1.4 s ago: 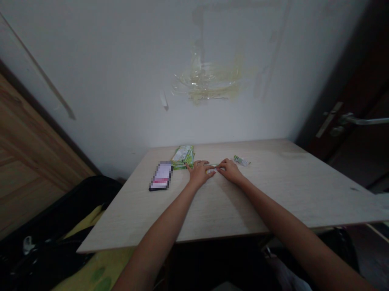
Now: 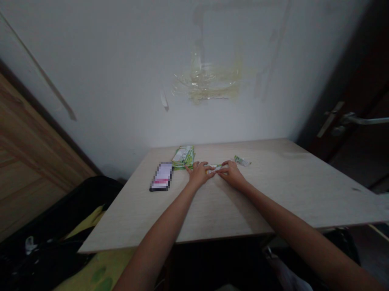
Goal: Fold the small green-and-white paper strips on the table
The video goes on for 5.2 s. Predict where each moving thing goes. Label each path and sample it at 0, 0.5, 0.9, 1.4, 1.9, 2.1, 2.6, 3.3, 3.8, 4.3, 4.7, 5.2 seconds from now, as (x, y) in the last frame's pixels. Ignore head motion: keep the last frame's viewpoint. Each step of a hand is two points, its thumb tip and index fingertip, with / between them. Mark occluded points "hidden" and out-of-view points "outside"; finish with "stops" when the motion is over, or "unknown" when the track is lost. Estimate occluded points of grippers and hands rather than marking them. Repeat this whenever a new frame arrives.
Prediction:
right hand: (219, 173)/(216, 172) (220, 173)/(218, 171) (223, 169)/(222, 168) (224, 168)/(223, 167) (225, 168)/(223, 166) (223, 168)/(223, 168) (222, 170)/(223, 168) (220, 174)/(224, 167) (223, 170)/(223, 169) stops

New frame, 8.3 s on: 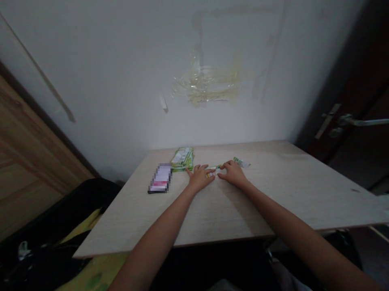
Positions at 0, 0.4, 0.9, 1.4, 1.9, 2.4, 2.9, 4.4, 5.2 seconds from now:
right hand: (219, 174)/(222, 168) (219, 175)/(222, 169) (224, 171)/(222, 170) (225, 169)/(223, 166) (222, 169)/(223, 168) (220, 173)/(223, 168) (219, 175)/(222, 168) (224, 170)/(222, 167) (221, 174)/(217, 172)

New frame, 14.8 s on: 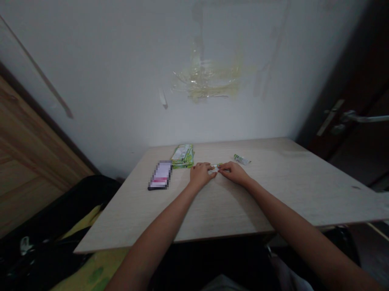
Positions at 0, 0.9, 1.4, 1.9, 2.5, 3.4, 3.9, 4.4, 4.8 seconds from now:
left hand: (216, 173)/(214, 168) (213, 171)/(213, 168) (213, 170)/(213, 168) (213, 170)/(213, 167) (213, 170)/(213, 167) (214, 171)/(212, 167) (210, 169)/(211, 165) (206, 167)/(210, 163) (204, 167)/(209, 163)

